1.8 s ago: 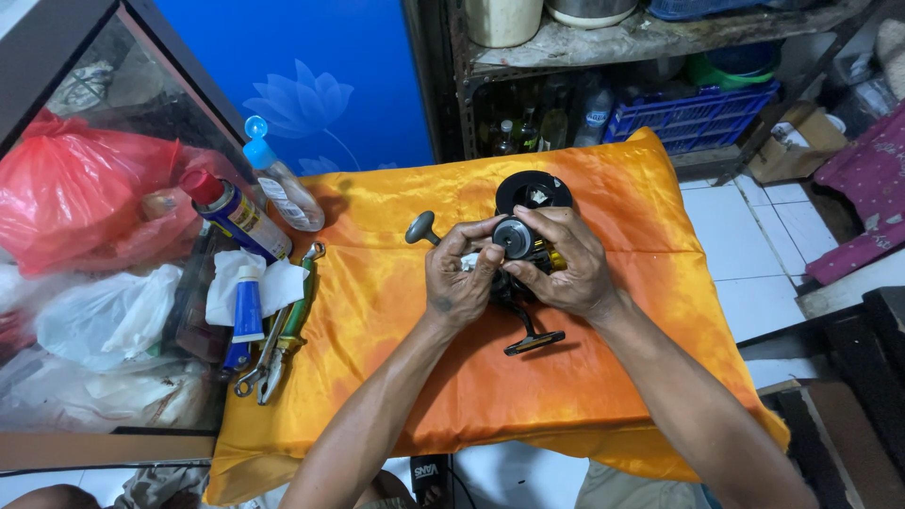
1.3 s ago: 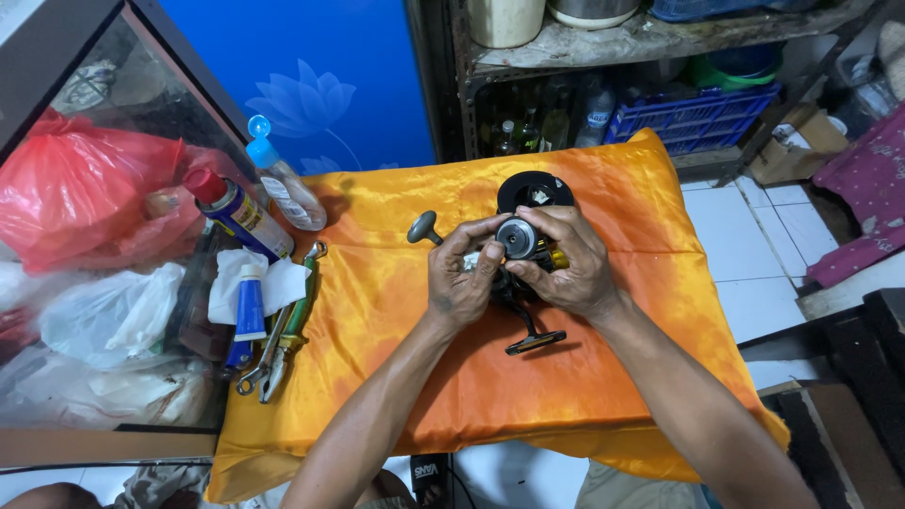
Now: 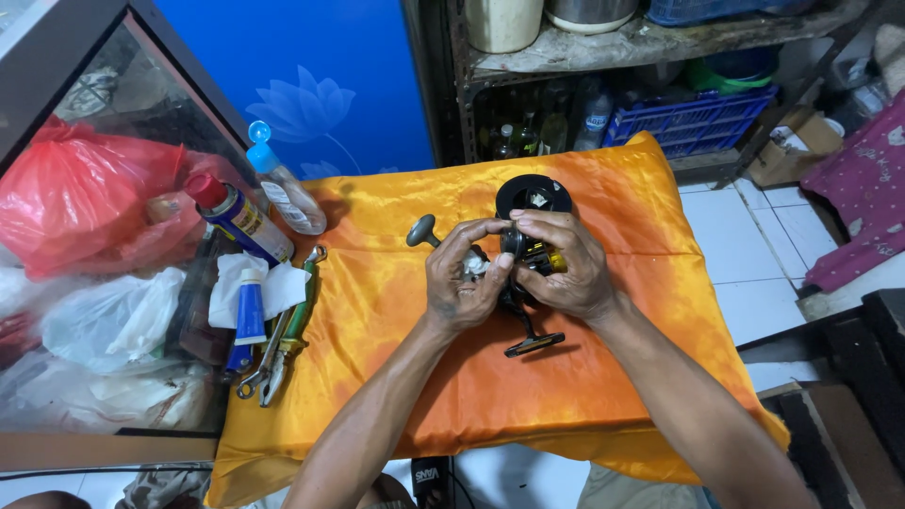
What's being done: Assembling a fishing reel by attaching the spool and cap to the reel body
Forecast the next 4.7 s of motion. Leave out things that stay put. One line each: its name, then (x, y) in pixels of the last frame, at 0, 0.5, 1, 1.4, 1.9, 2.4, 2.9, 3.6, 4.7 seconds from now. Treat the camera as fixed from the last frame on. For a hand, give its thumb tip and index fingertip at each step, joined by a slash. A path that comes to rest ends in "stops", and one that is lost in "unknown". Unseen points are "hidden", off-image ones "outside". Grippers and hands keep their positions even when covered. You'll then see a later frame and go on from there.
black and gold fishing reel: (522, 274) (522, 274) (522, 274) (522, 274) (522, 274) (527, 289) (537, 283) (500, 272) (491, 267)
round black drag knob cap: (512, 243) (513, 243) (549, 214) (587, 169) (563, 183) (553, 193) (573, 211) (521, 252) (513, 249)
left hand: (510, 251)/(506, 221) (512, 253)/(505, 221) (500, 251)/(482, 204) (541, 281)/(523, 217) (548, 289)/(533, 230) (549, 329)/(528, 231) (524, 323)/(512, 231) (518, 307)/(494, 224) (523, 304)/(494, 212)
right hand: (505, 265)/(518, 224) (504, 263)/(520, 229) (525, 226)/(561, 198) (573, 177)/(594, 154) (554, 192)/(566, 173) (544, 205)/(563, 175) (554, 233)/(601, 184) (518, 270)/(512, 231) (522, 258)/(514, 238)

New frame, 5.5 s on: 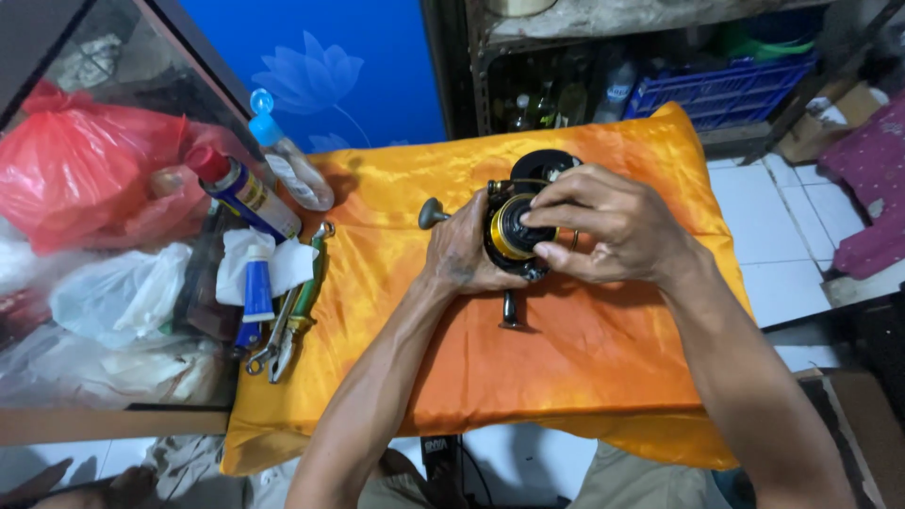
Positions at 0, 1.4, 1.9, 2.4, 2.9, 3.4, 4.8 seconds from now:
black and gold fishing reel: (509, 233) (509, 235) (502, 226) (501, 217) stops
round black drag knob cap: (530, 223) (574, 177) (570, 209) (565, 207) (561, 208) (563, 206) (527, 212)
left hand: (533, 282)/(505, 193) (529, 279)/(504, 187) (530, 255)/(483, 179) stops
right hand: (537, 249)/(525, 221) (578, 199)/(591, 165) (566, 227)/(539, 200) (558, 228)/(522, 205) (552, 230)/(517, 207) (553, 231)/(520, 207) (515, 232)/(515, 200)

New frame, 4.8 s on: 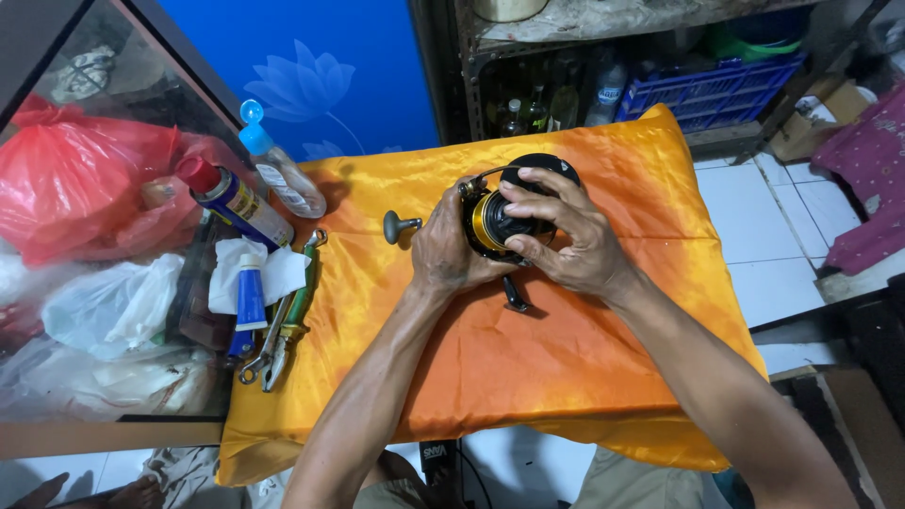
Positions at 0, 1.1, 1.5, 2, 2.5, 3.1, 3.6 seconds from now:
right hand: (504, 236)/(504, 206) (525, 210)/(517, 198) (524, 209)/(525, 200) (519, 225)/(529, 199) (522, 213)/(540, 207) (537, 220)/(531, 215) (538, 228)/(523, 210)

